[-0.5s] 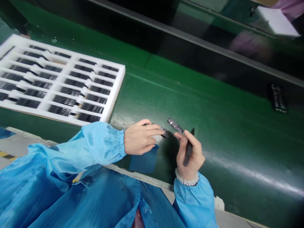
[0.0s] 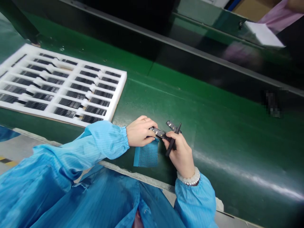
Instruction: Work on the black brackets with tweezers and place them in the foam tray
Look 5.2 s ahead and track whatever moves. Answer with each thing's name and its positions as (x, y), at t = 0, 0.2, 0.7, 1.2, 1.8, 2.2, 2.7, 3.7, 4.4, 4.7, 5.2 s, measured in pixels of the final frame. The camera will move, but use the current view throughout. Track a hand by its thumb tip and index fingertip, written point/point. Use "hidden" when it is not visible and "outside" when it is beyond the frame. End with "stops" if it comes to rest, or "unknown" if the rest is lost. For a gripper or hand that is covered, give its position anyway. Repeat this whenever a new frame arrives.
black tweezers: (173, 141) (188, 136) (195, 147) (184, 149) (182, 149) (181, 149) (180, 148) (181, 148) (184, 148) (182, 150) (180, 149)
right hand: (166, 140)/(166, 136) (177, 133)/(180, 129) (185, 139)/(187, 129) (168, 145)/(169, 139) (165, 148)/(165, 142) (165, 147)/(164, 143) (164, 147)/(164, 143) (165, 147)/(164, 143) (168, 146)/(169, 141) (165, 147)/(166, 141) (165, 148)/(164, 142)

